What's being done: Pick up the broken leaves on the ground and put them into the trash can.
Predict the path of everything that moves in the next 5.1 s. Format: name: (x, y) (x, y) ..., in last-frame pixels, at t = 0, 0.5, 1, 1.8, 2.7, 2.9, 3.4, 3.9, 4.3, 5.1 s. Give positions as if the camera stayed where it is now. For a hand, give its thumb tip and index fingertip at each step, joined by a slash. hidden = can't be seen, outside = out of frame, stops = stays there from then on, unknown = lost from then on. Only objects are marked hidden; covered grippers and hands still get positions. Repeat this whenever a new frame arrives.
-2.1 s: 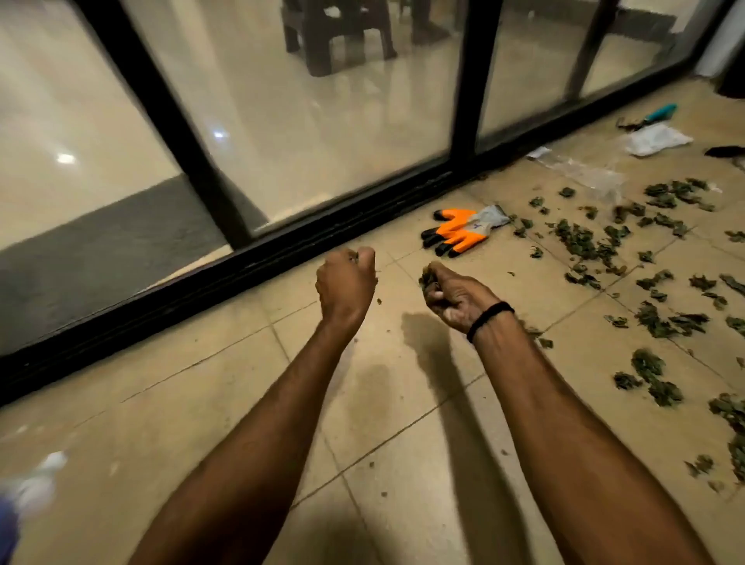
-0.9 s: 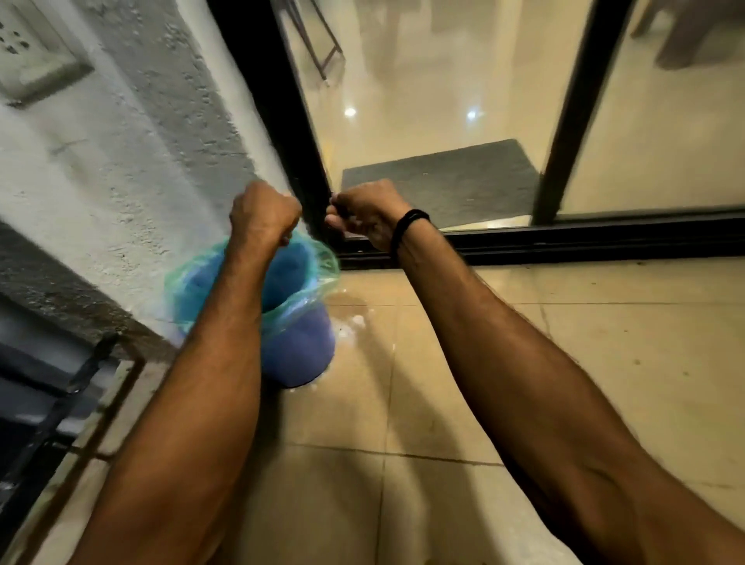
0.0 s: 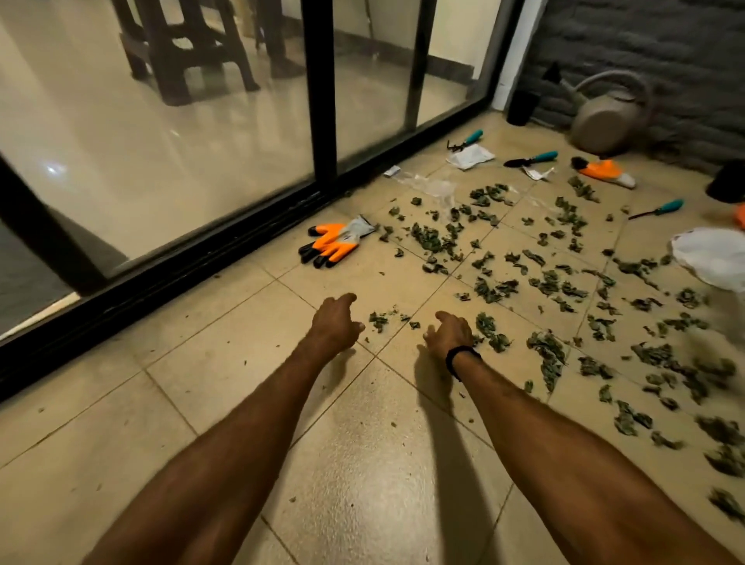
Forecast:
small bunch of leaf scraps: (381, 319) (388, 304) (336, 314) (364, 319) hidden hidden hidden hidden hidden hidden
left hand: (364, 326)/(351, 298) (385, 329)/(381, 315) (329, 326)/(334, 328) (362, 330)/(368, 326) (290, 320)/(290, 318) (273, 306)/(272, 303) (124, 309)/(126, 305) unknown
right hand: (427, 332)/(440, 317) (396, 313)/(393, 306) (373, 317)/(371, 319) (365, 328)/(369, 329) (405, 325)/(403, 321) (398, 331)/(396, 333) (246, 336)/(242, 334) outside outside (399, 349)/(398, 355)

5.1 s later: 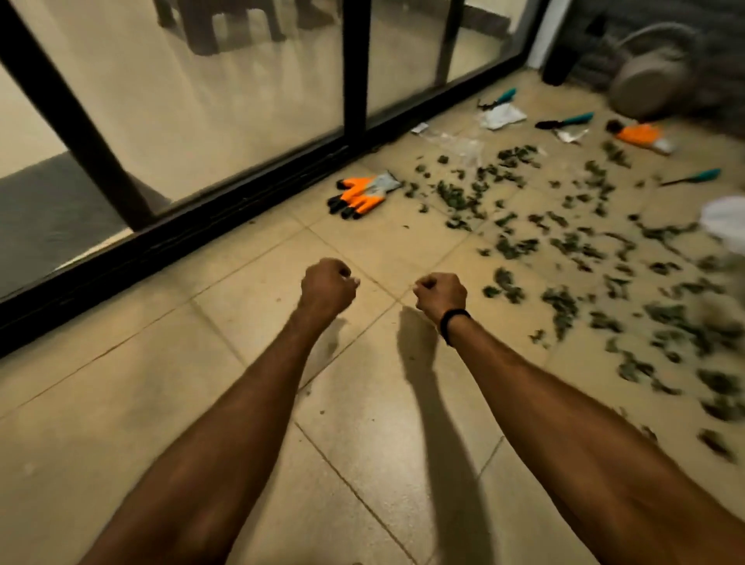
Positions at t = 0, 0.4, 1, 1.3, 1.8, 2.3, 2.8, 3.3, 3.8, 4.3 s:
bunch of crumpled green leaves: (504, 284) (504, 284) (504, 284) (504, 284) (501, 271) (571, 300) (560, 296) (561, 321) (615, 312) (596, 297)
clump of dried green leaves: (509, 247) (509, 247) (509, 247) (509, 247) (509, 247) (509, 247) (513, 243) (543, 292) hidden hidden
left hand: (363, 281)/(352, 280) (402, 316)/(394, 304) (450, 294)/(446, 285) (501, 292)/(489, 268) (474, 280)/(476, 268) (498, 280)/(503, 281) (525, 256)/(519, 245) (529, 296)/(550, 285) (542, 316)/(550, 316) (515, 286)/(518, 290)
right hand: (423, 291)/(421, 297) (468, 340)/(465, 344) (500, 307)/(500, 302) (518, 290)/(518, 281) (508, 279)/(506, 274) (576, 309)/(581, 300) (566, 299)/(568, 296) (563, 325)/(564, 317) (596, 307)/(616, 308) (580, 295)/(582, 304)

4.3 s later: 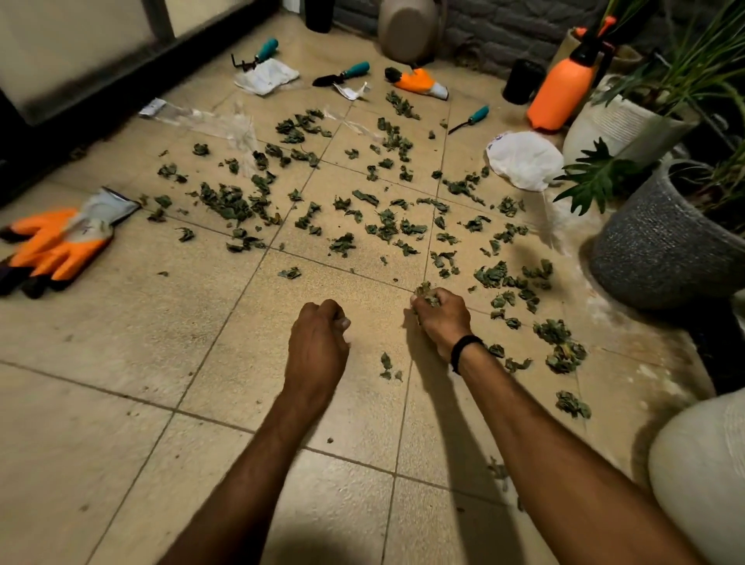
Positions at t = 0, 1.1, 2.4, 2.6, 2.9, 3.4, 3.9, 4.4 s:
small bunch of curled leaves: (497, 469) (497, 469) (497, 469) (497, 469) (497, 469) (504, 466) (461, 438) hidden
bunch of broken green leaves: (523, 444) (523, 444) (523, 444) (523, 444) (523, 444) (529, 473) (516, 439) (497, 421)

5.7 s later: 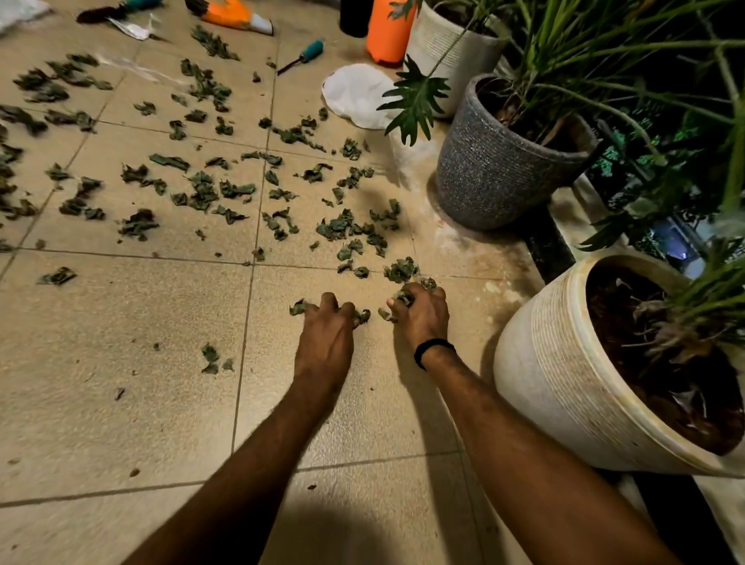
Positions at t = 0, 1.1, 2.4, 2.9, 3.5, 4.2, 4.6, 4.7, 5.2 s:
small bunch of curled leaves: (359, 316) outside hidden hidden hidden hidden hidden hidden hidden
bunch of broken green leaves: (403, 298) outside hidden hidden hidden hidden hidden hidden hidden
left hand: (347, 319)/(348, 314) outside unknown
right hand: (394, 304)/(404, 292) outside unknown

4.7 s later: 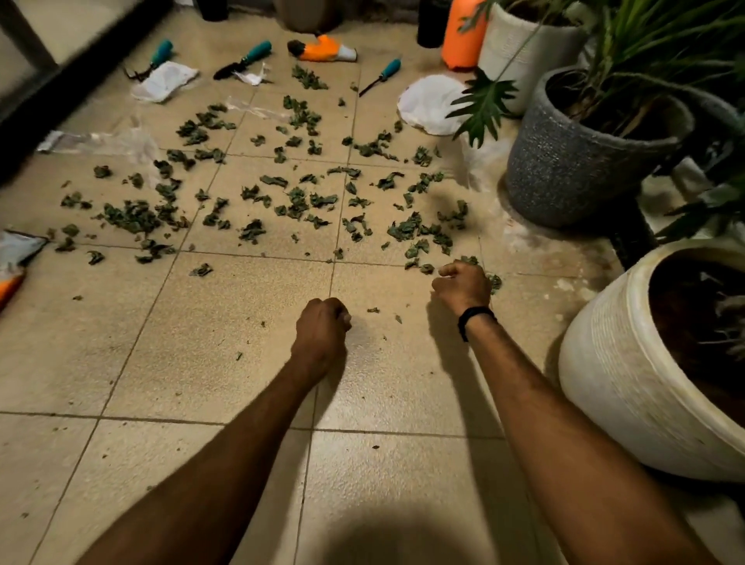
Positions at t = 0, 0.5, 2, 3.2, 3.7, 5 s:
handful of green and yellow leaves: (487, 277) (487, 277) (479, 282) (459, 253) (448, 239) (395, 240)
handful of dark leaf pieces: (417, 255) (417, 255) (417, 255) (414, 256) (410, 271) (318, 216)
left hand: (341, 320)/(345, 323) (363, 301)/(362, 299) (433, 271)/(439, 270) (423, 256)/(410, 236) (409, 267)/(412, 265) (333, 210)/(322, 212)
right hand: (442, 284)/(435, 280) (450, 307)/(450, 297) (471, 287)/(485, 273) (445, 258)/(459, 244) (436, 241)/(456, 226) (377, 230)/(384, 222)

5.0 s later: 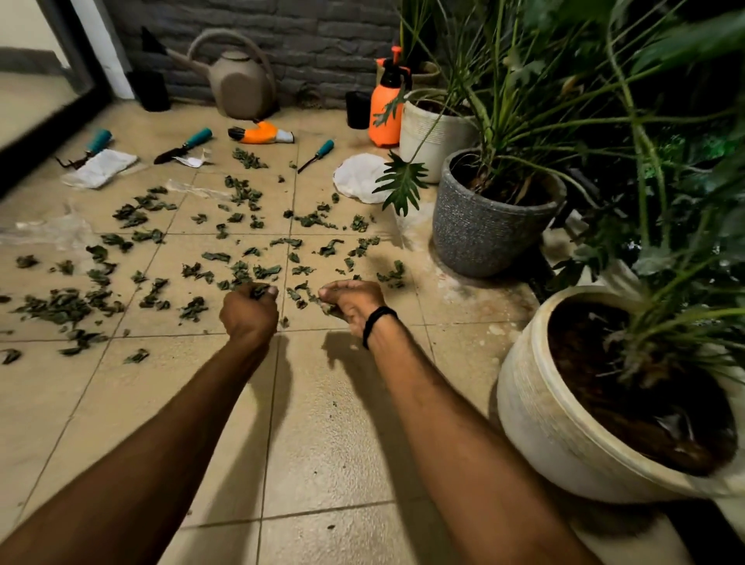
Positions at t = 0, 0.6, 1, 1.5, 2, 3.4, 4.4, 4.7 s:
handful of green and yellow leaves: (333, 308) (98, 329) outside hidden hidden hidden hidden hidden
handful of dark leaf pieces: (258, 290) outside outside hidden hidden hidden hidden hidden
left hand: (271, 284)/(262, 287) outside outside unknown
right hand: (315, 300)/(320, 292) (65, 317)/(68, 308) outside unknown

